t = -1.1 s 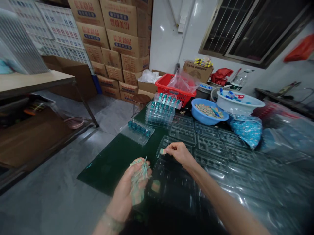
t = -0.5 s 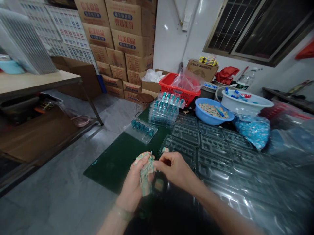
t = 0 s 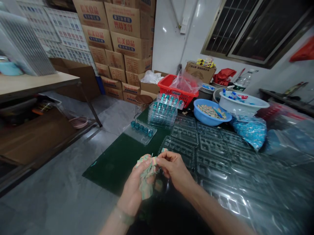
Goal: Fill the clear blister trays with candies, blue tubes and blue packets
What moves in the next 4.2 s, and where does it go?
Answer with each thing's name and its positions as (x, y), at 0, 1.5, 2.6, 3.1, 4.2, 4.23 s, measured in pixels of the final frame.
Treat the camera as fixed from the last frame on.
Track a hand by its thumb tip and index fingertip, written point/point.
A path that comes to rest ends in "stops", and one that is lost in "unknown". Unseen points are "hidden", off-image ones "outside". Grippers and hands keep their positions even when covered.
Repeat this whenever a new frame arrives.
bunch of small green-beige packets: (147, 176) (148, 172) (156, 170) (156, 173) (142, 169) (142, 168)
small green-beige packet: (154, 161) (165, 151) hidden hidden (167, 149) (167, 149)
small green-beige packet: hidden hidden (166, 152) (165, 156) (181, 131) (180, 131)
left hand: (150, 160)/(150, 157) (151, 156)/(151, 153) (164, 155)/(165, 156) (163, 160)/(164, 158) (150, 154)/(148, 151) (150, 154)/(148, 151)
right hand: (157, 159)/(159, 164) (167, 148)/(167, 151) (166, 152)/(167, 154) (168, 155)/(164, 155) (182, 130)/(183, 130) (181, 130)/(181, 129)

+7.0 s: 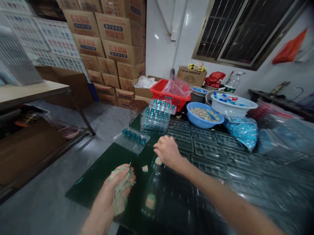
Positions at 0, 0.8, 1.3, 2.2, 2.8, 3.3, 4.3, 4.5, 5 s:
bunch of small green-beige packets: (122, 188) (127, 185) (137, 180) (146, 178) (148, 169) (161, 159) (160, 152) (158, 153) (154, 151)
small green-beige packet: (145, 168) (169, 140) stops
small green-beige packet: hidden hidden hidden hidden hidden hidden (168, 133) (168, 130) (173, 121)
left hand: (129, 171)/(128, 166) (133, 167)/(134, 161) (138, 159)/(144, 158) (150, 161)/(152, 162) (154, 156)/(155, 149) (168, 153)/(171, 147) (165, 142)/(167, 144) (164, 141)/(165, 144) (160, 138)/(161, 142)
right hand: (156, 149)/(157, 151) (169, 135)/(171, 137) (166, 140)/(165, 141) (157, 156)/(157, 160) (170, 139)/(173, 140) (166, 147)/(166, 149) (170, 137)/(170, 139) (171, 132)/(171, 136) (174, 119)/(174, 121)

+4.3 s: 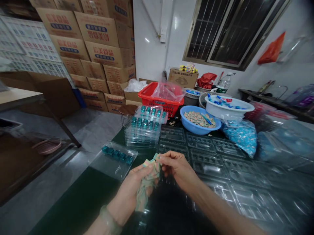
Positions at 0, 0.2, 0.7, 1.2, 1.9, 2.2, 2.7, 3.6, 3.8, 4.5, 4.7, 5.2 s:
bunch of small green-beige packets: (148, 181) (145, 183) (140, 180) (141, 180) (143, 182) (142, 183) (142, 185) (143, 190) (143, 187) (141, 182) (148, 186) (162, 189)
small green-beige packet: (157, 157) (158, 152) (166, 132) (163, 135) (161, 135) (161, 135) (161, 135) (161, 135) hidden hidden hidden hidden
small green-beige packet: hidden hidden hidden hidden hidden (153, 165) (151, 166) (166, 132) (164, 134) stops
left hand: (155, 165)/(157, 166) (153, 165)/(155, 167) (147, 161)/(150, 164) (149, 161)/(152, 165) (148, 163)/(151, 166) (148, 163)/(151, 169) (149, 166)/(155, 172) (153, 170)/(157, 171) (151, 167)/(154, 168) (146, 161)/(151, 160) (155, 166)/(158, 161) (171, 173)/(169, 168)
right hand: (161, 159)/(162, 162) (162, 151)/(163, 155) (167, 129)/(168, 131) (165, 135)/(166, 133) (154, 154)/(155, 155) (155, 163)/(156, 165) (154, 162)/(155, 163) (167, 133)/(166, 134) (164, 130)/(165, 132) (163, 140)/(163, 146) (163, 167)/(165, 174) (179, 174)/(180, 178)

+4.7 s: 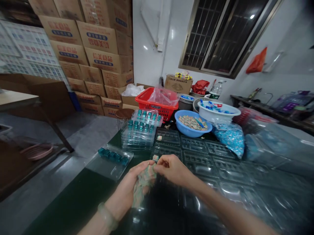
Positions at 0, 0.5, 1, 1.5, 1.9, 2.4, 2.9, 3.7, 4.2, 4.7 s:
bunch of small green-beige packets: (143, 183) (156, 186) (151, 184) (148, 185) (146, 185) (145, 188) (145, 187) (149, 185) (147, 184) (148, 180)
small green-beige packet: hidden (169, 173) (159, 170) (158, 168) (159, 166) (158, 163) (157, 166) (156, 169) (187, 139) (187, 140)
left hand: (150, 165)/(153, 161) (164, 170)/(163, 167) (158, 164)/(159, 164) (154, 164)/(156, 166) (155, 167)/(157, 167) (155, 168)/(155, 169) (156, 167)/(156, 169) (155, 170)/(159, 165) (157, 169)/(156, 163) (159, 168)/(157, 164)
right hand: (157, 166)/(159, 172) (172, 171)/(172, 175) (162, 172)/(160, 175) (161, 165)/(162, 169) (161, 164)/(161, 167) (163, 161)/(163, 164) (158, 166)/(158, 167) (161, 174)/(157, 173) (186, 139)/(188, 140) (187, 137)/(189, 140)

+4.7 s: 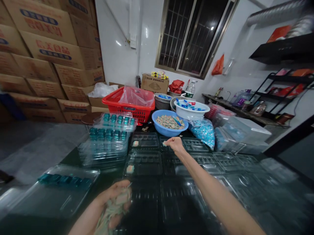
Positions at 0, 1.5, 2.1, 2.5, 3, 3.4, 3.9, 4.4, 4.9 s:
bunch of small green-beige packets: (114, 210) (115, 216) (115, 213) (114, 214) (114, 212) (113, 216) outside outside outside
small green-beige packet: (165, 143) (165, 148) (164, 148) (165, 148) stops
left hand: (128, 188)/(128, 181) (129, 188)/(131, 181) (128, 188)/(129, 181) (128, 188)/(128, 182) (126, 188)/(129, 181) (121, 188)/(128, 177) (132, 203)/(135, 195) outside/(146, 223) outside
right hand: (165, 139)/(167, 142) (168, 148)/(166, 150) (165, 147)/(165, 148) (168, 148)/(166, 149) (166, 149)/(167, 148) (165, 150)/(163, 148) (136, 212)/(139, 219) outside outside

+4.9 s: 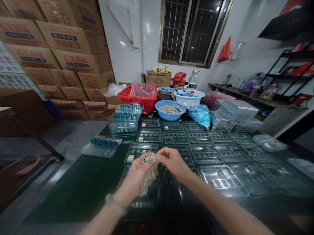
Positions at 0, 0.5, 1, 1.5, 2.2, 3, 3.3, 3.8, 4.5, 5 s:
bunch of small green-beige packets: (148, 174) (133, 176) (129, 182) (127, 185) (128, 185) (130, 184) (130, 184) (141, 184) (145, 185) (141, 188)
small green-beige packet: (155, 157) (181, 140) (166, 161) (167, 158) (167, 159) hidden hidden hidden hidden hidden
small green-beige packet: hidden hidden hidden hidden hidden hidden hidden hidden (157, 163) (166, 158)
left hand: (155, 159)/(156, 155) (141, 158)/(144, 155) (137, 162)/(139, 158) (135, 166)/(137, 161) (136, 166)/(138, 162) (139, 165)/(140, 162) (137, 166)/(140, 162) (146, 165)/(150, 159) (151, 165)/(153, 165) (146, 166)/(149, 164)
right hand: (156, 156)/(157, 158) (181, 142)/(182, 144) (168, 160)/(169, 162) (168, 156)/(169, 159) (171, 156)/(171, 158) (166, 159)/(166, 160) (171, 162)/(167, 163) (166, 161)/(160, 160) (160, 161)/(162, 164) (168, 157)/(169, 160)

